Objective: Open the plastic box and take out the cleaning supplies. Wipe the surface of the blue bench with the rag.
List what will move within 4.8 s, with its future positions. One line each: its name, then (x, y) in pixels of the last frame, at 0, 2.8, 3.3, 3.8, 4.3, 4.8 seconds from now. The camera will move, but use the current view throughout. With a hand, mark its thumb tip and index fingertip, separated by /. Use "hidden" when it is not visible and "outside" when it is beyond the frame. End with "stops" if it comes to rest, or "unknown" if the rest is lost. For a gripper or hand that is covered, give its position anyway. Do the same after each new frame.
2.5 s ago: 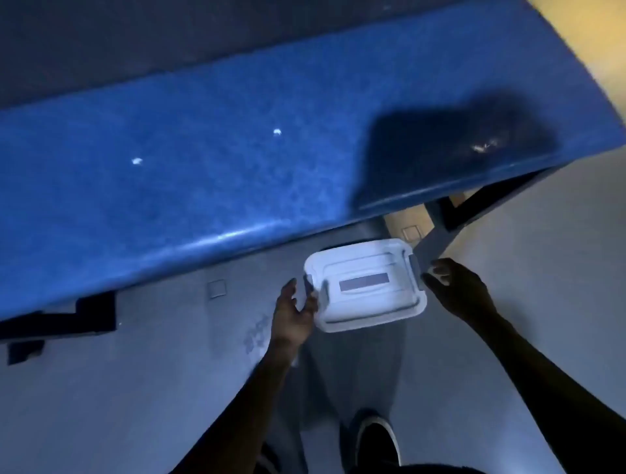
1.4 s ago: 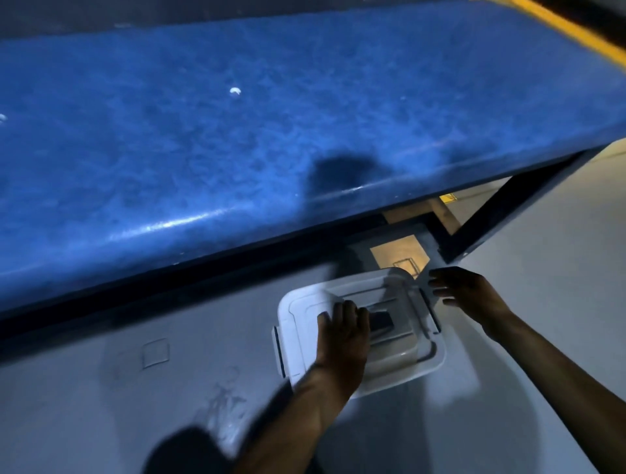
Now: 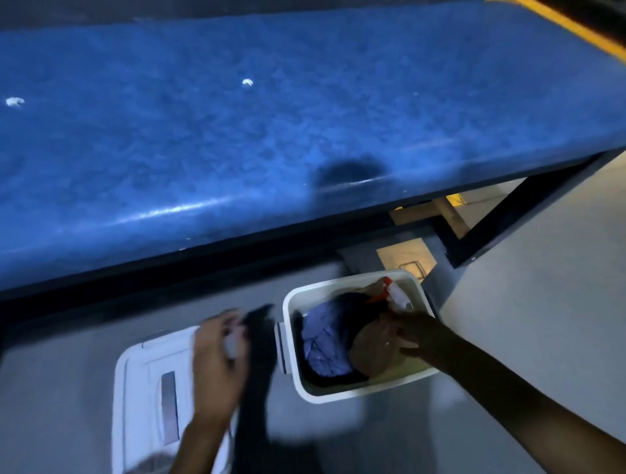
pink spray bottle: (379, 337) (220, 336) stops
blue rag: (328, 338) hidden hidden hidden outside outside

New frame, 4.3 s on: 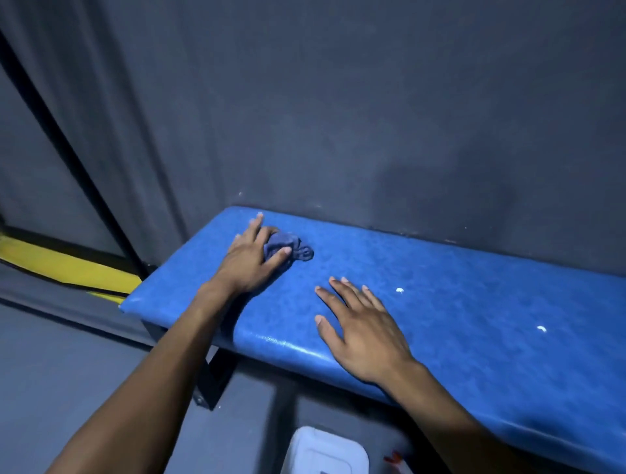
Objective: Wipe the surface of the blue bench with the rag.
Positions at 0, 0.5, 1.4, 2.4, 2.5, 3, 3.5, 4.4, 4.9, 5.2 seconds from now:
blue rag: (284, 247) (280, 231) (306, 248) (406, 288) (381, 289) (375, 285) (388, 280) (393, 269) (447, 283) (562, 305)
left hand: (287, 250)/(278, 235) (295, 239)/(280, 226) (312, 260)/(307, 244) (399, 306)/(410, 288) (374, 307)/(386, 288) (382, 301)/(379, 283) (387, 294)/(392, 275) (396, 281)/(391, 256) (451, 297)/(447, 252) (584, 326)/(566, 284)
right hand: (321, 316)/(320, 285) (334, 318)/(333, 290) (370, 320)/(368, 298) (443, 337)/(464, 308) (442, 338)/(462, 308) (441, 338)/(460, 309) (440, 340)/(458, 310) (441, 341)/(460, 309) (520, 338)/(531, 308) outside

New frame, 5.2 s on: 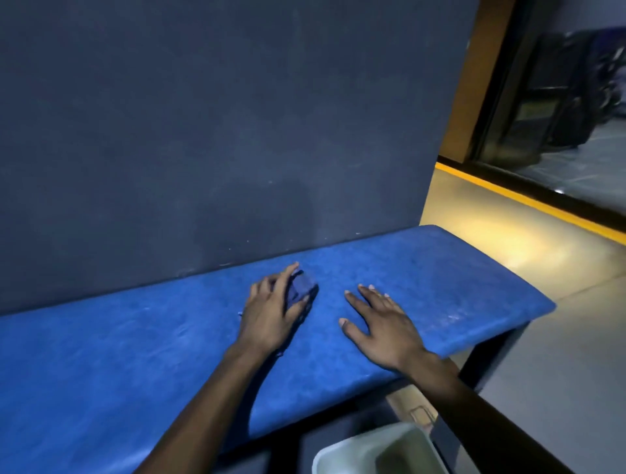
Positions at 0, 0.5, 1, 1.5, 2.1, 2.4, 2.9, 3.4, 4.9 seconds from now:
blue rag: (295, 288) (297, 307) (285, 296) (288, 314) (271, 278) (276, 313) (302, 324) (314, 325) (192, 373)
left hand: (307, 299)/(297, 270) (294, 323)/(293, 302) (283, 313)/(287, 293) (277, 336)/(288, 312) (275, 291)/(276, 273) (277, 332)/(280, 307) (303, 346)/(310, 322) (314, 346)/(318, 324) (196, 404)/(195, 362)
right hand: (344, 319)/(349, 290) (345, 320)/(347, 287) (345, 319)/(348, 288) (350, 315)/(349, 291) (354, 314)/(350, 291) (354, 315)/(351, 292) (354, 316)/(351, 293) (353, 317)/(350, 291) (275, 350)/(277, 315)

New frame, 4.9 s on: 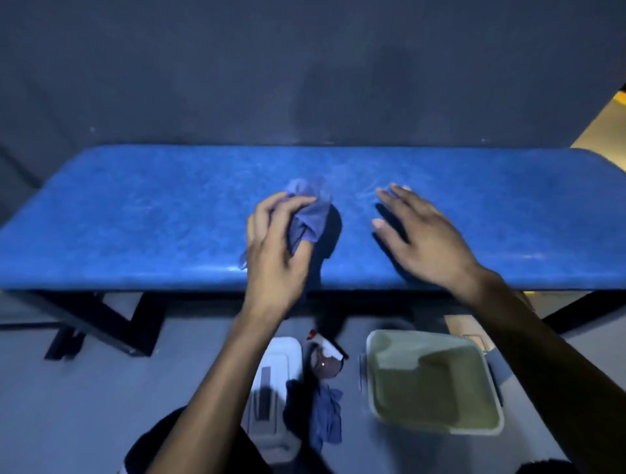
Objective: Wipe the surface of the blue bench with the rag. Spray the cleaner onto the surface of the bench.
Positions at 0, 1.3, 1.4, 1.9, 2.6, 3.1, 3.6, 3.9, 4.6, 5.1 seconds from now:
pink spray bottle: (326, 358) (317, 369) (305, 376) (110, 314) (91, 321) (94, 329) (103, 336) (142, 337) (276, 305) (297, 281)
blue rag: (306, 215) (255, 366) stops
left hand: (304, 242)/(308, 207) (315, 349)/(312, 329) (302, 345)/(305, 329) (110, 233)/(131, 256) (102, 237)/(128, 251) (100, 249)/(134, 246) (111, 250)/(143, 271) (158, 246)/(179, 252) (300, 222)/(305, 229) (317, 201)/(323, 226)
right hand: (379, 222)/(383, 194) (316, 247)/(314, 217) (317, 247)/(314, 217) (181, 236)/(198, 206) (183, 236)/(190, 202) (182, 236)/(191, 203) (183, 236)/(192, 204) (233, 223)/(241, 188) (358, 235)/(374, 200) (357, 234)/(373, 200)

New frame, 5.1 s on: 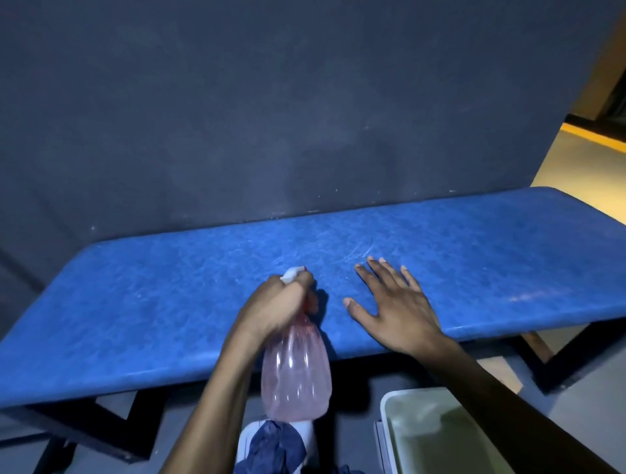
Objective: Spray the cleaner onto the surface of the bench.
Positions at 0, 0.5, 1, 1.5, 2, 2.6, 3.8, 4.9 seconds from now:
pink spray bottle: (295, 360) (242, 351) (288, 373) (431, 319) (390, 306) (423, 323) (338, 429) (341, 412)
blue rag: (342, 470) (342, 470) (342, 470) (342, 470) (342, 470) (342, 470) (342, 470) outside
left hand: (306, 276)/(315, 299) (270, 269)/(271, 281) (319, 280)/(330, 311) (468, 252)/(469, 272) (424, 241)/(425, 258) (460, 247)/(468, 274) (350, 407)/(358, 393) outside
right hand: (350, 298)/(360, 262) (350, 299)/(361, 263) (364, 292)/(371, 263) (481, 264)/(493, 243) (482, 264)/(496, 243) (481, 264)/(496, 244) (428, 277)/(431, 252) (315, 321)/(313, 286)

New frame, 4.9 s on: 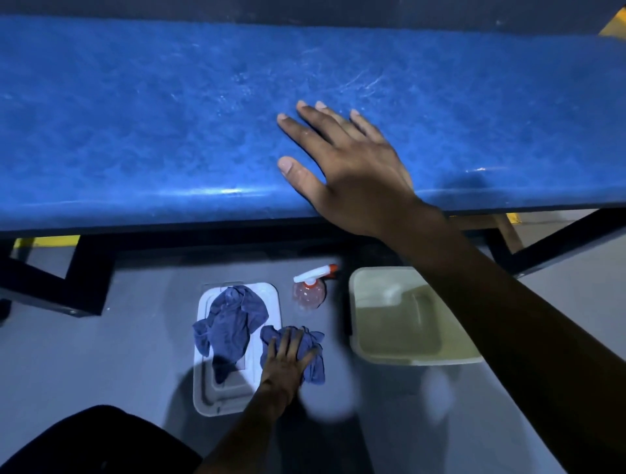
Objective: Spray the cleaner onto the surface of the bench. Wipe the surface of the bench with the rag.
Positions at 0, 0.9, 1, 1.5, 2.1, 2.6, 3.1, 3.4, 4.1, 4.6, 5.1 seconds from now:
blue rag: (293, 352) outside outside (103, 62) (56, 74) (62, 45) (63, 56) (101, 81) (25, 36) (81, 70) (308, 32)
left hand: (293, 417)/(309, 359) outside (13, 20)/outside (133, 106)/(137, 80) (72, 102)/(70, 96) (88, 76)/(85, 69) (90, 79)/(99, 73) (122, 120)/(125, 100) (55, 54)/(59, 51) (104, 115)/(118, 86) (336, 59)/(327, 34)
right hand: (290, 160)/(291, 112) (197, 134)/(208, 90) (154, 128)/(166, 84) (144, 133)/(174, 76) (146, 137)/(179, 73) (147, 137)/(182, 75) (147, 138)/(181, 76) (148, 139)/(182, 79) (144, 140)/(179, 79) (157, 126)/(195, 80) (353, 122)/(365, 79)

